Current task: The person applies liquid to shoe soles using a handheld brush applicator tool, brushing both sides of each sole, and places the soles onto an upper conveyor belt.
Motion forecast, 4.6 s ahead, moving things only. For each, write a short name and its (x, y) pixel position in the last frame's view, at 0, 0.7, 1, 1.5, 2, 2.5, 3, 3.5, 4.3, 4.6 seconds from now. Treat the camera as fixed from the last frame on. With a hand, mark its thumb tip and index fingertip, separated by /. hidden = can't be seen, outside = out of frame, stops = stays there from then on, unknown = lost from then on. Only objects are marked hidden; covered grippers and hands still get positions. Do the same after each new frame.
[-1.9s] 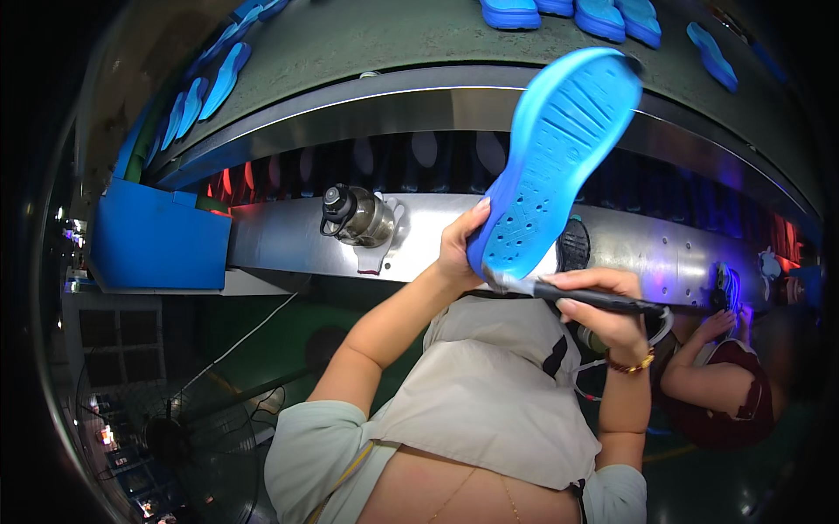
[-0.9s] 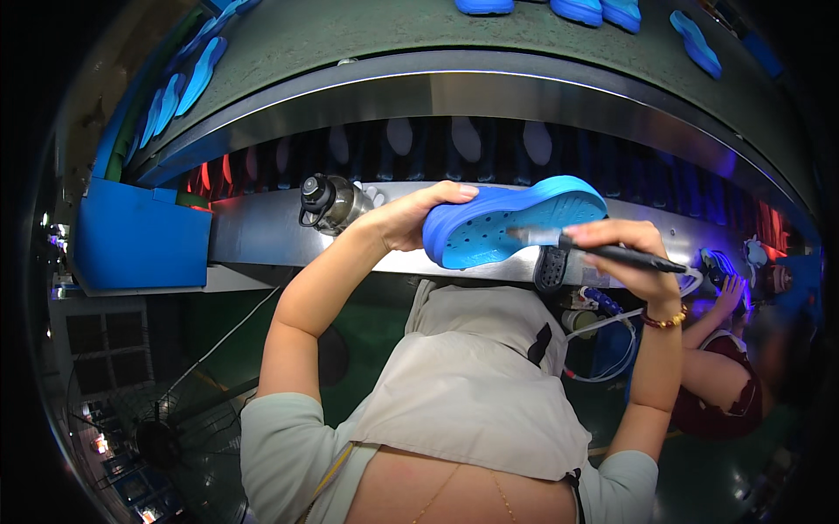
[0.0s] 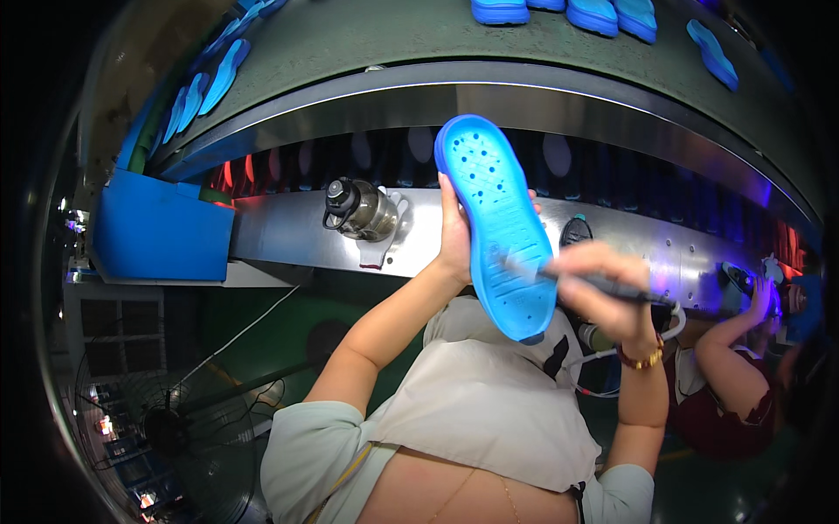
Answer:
black-handled brush applicator: (583, 278) (585, 272) (582, 270) (580, 268) (601, 289) (632, 272) (603, 238) (600, 247) (625, 256) (608, 241)
blue shoe sole: (498, 225) (488, 154) (517, 141) (537, 125) (560, 245) (536, 239) (537, 229) (254, 52) stops
blue shoe sole: (499, 9) (499, 9) (499, 9) (499, 9) (499, 9) (499, 9) (499, 9) (499, 9) (436, 70) (468, 213)
left hand: (434, 175)/(520, 178) (410, 141)/(493, 126) (466, 167)/(508, 149) (460, 135)/(517, 126) (545, 206)/(558, 232) (519, 211)/(529, 227) (509, 208)/(542, 222) (254, 103)/(273, 72) (374, 142)/(380, 120) (447, 213)/(489, 211)
right hand: (564, 290)/(559, 272) (585, 287)/(581, 267) (573, 281)/(571, 258) (569, 277)/(565, 258) (587, 297)/(578, 284) (613, 284)/(605, 263) (589, 228)/(594, 217) (606, 254)/(601, 236) (625, 255)/(622, 242) (605, 241)/(600, 226)

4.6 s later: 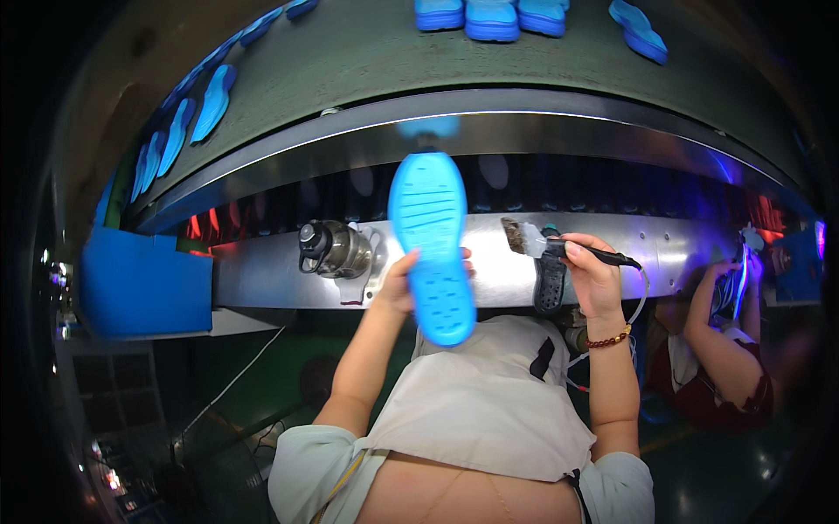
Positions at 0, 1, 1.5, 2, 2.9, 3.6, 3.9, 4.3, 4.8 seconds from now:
black-handled brush applicator: (574, 249) (548, 283) (553, 293) (564, 276) (586, 307) (575, 281) (548, 302) (545, 334) (558, 302)
blue shoe sole: (431, 246) (489, 246) (449, 207) (456, 187) (517, 276) (472, 241) (491, 257) (481, 253) (464, 227)
left hand: (413, 247)/(455, 236) (430, 219)/(508, 217) (377, 209)/(482, 182) (380, 185)/(478, 158) (495, 238)/(514, 257) (411, 193)/(482, 197) (436, 207)/(505, 211) (417, 207)/(495, 206) (393, 180)/(466, 171)
right hand: (571, 250)/(565, 235) (528, 295)/(522, 284) (539, 305)/(533, 288) (556, 288)/(548, 273) (569, 323)/(559, 306) (565, 291)/(560, 270) (529, 305)/(526, 290) (523, 339)/(516, 325) (543, 312)/(539, 293)

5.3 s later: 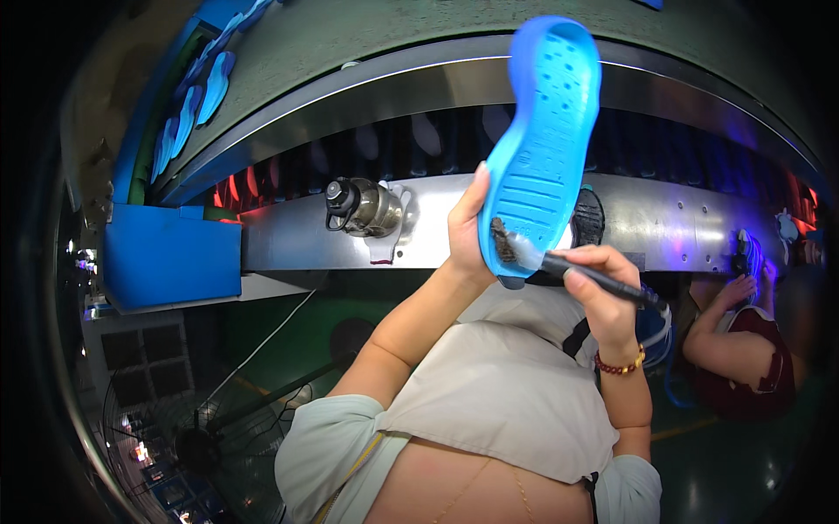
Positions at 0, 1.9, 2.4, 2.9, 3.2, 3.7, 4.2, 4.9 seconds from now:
black-handled brush applicator: (577, 271) (593, 234) (593, 262) (596, 246) (596, 256) (604, 217) (580, 181) (586, 195)
blue shoe sole: (540, 151) (548, 210) (469, 190) (231, 71) stops
blue shoe sole: outside outside outside outside outside (352, 97) (514, 225) (524, 221)
left hand: (483, 163)/(545, 158) (505, 183)/(537, 204) (408, 194)/(450, 185) (315, 22)/(324, 15) (385, 0)/outside (348, 177)/(355, 147) (456, 187)/(540, 197) (465, 181)/(552, 193)
right hand: (569, 277)/(566, 259) (589, 239)/(578, 225) (600, 264)/(584, 249) (609, 243)/(593, 232) (611, 260)/(601, 242) (611, 220)/(603, 202) (572, 180)/(567, 172) (565, 194)/(560, 184)

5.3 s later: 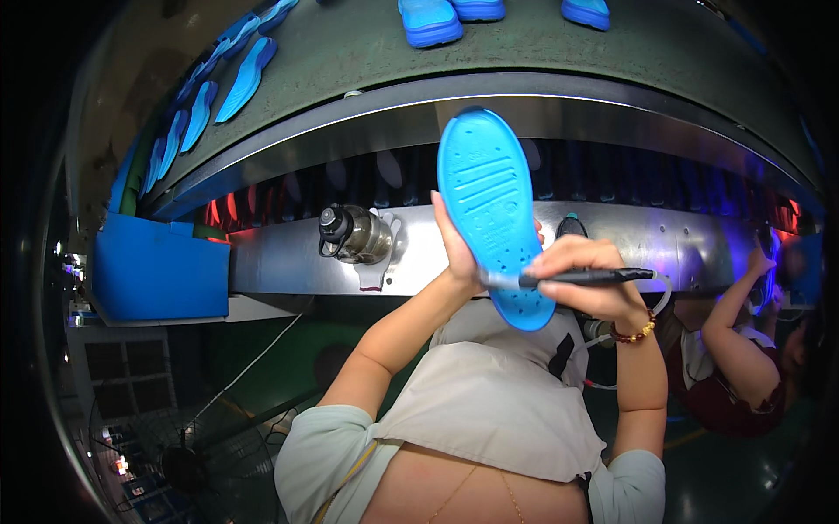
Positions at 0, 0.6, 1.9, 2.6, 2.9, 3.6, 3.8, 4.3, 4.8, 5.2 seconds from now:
black-handled brush applicator: (566, 278) (573, 290) (594, 300) (571, 252) (569, 304) (580, 273) (570, 280) (566, 281) (562, 304) (591, 316)
blue shoe sole: (493, 217) (457, 178) (528, 260) (509, 245) (490, 234) (474, 189) (518, 165) (522, 152) (532, 146) (558, 248)
left hand: (429, 190)/(524, 193) (378, 176)/(480, 149) (503, 224)/(522, 245) (452, 196)/(531, 203) (433, 194)/(507, 189) (398, 153)/(485, 139) (459, 191)/(521, 174) (457, 183)/(501, 163) (460, 154)/(510, 145) (532, 214)/(550, 233)
right hand: (547, 291)/(539, 275) (558, 302)/(550, 284) (582, 312)/(574, 299) (555, 257)/(555, 240) (557, 315)/(552, 304) (580, 277)/(574, 261) (567, 284)/(563, 267) (558, 289)/(554, 269) (547, 310)/(544, 293) (576, 328)/(564, 317)

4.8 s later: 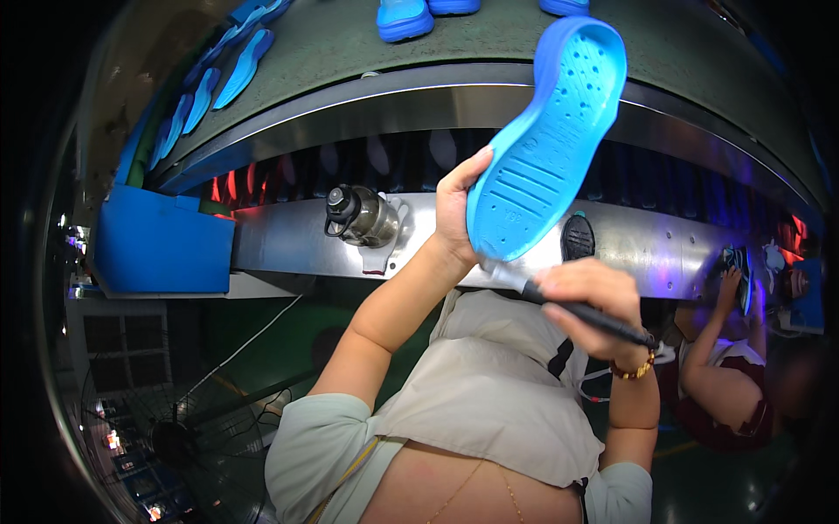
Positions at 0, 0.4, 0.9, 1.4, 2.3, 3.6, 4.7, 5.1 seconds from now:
black-handled brush applicator: (566, 304) (594, 318) (619, 302) (575, 281) (557, 269) (593, 267) (626, 246) (592, 221)
blue shoe sole: (548, 141) (565, 247) (539, 255) (561, 238) (526, 267) (274, 41) stops
blue shoe sole: (404, 18) (404, 18) (404, 18) (404, 18) (404, 18) (379, 14) (421, 134) (526, 242)
left hand: (474, 144)/(525, 140) (543, 211)/(559, 231) (520, 226)/(530, 242) (513, 218)/(544, 229) (516, 248)/(534, 251) (391, 36)/outside (379, 215)/(414, 179) (463, 209)/(545, 217)
right hand: (551, 309)/(550, 291) (578, 329)/(567, 318) (604, 310)/(598, 289) (570, 278)/(561, 269) (540, 262)/(557, 242) (616, 276)/(600, 257) (629, 249)/(626, 233) (582, 223)/(582, 211)

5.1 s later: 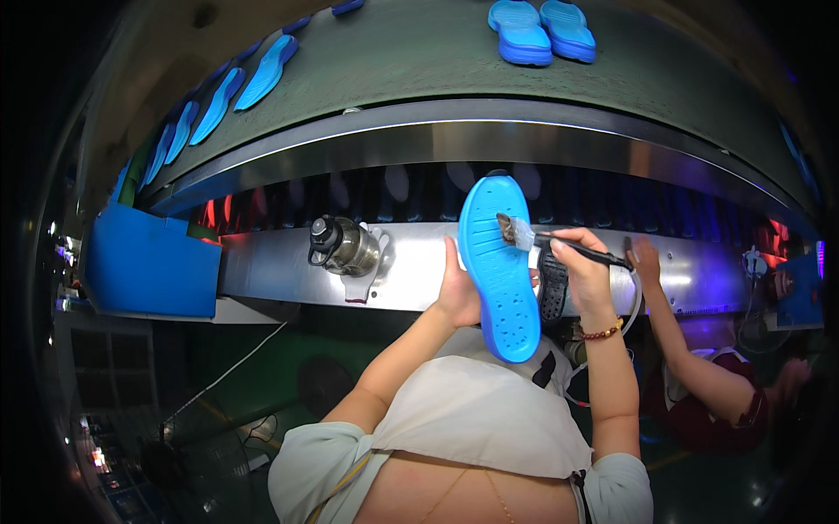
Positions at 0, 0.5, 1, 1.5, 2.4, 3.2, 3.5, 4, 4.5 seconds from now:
black-handled brush applicator: (564, 244) (534, 322) (565, 259) (573, 307) (558, 296) (580, 299) (586, 294) (549, 306) (569, 305)
blue shoe sole: (501, 266) (476, 246) (510, 259) (471, 208) (535, 185) (523, 272) (511, 259) (497, 260) (471, 232)
left hand: (441, 237)/(520, 242) (424, 223)/(489, 223) (459, 217)/(531, 230) (400, 201)/(497, 187) (474, 209)/(513, 199) (501, 237)/(515, 259) (459, 225)/(484, 243) (448, 209)/(516, 219) (402, 186)/(481, 178)
right hand: (554, 246)/(554, 234) (519, 327)/(516, 315) (548, 273)/(542, 258) (556, 320)/(551, 303) (541, 306)/(535, 283) (569, 313)/(563, 298) (576, 307)/(572, 289) (531, 307)/(528, 291) (554, 319)/(546, 300)

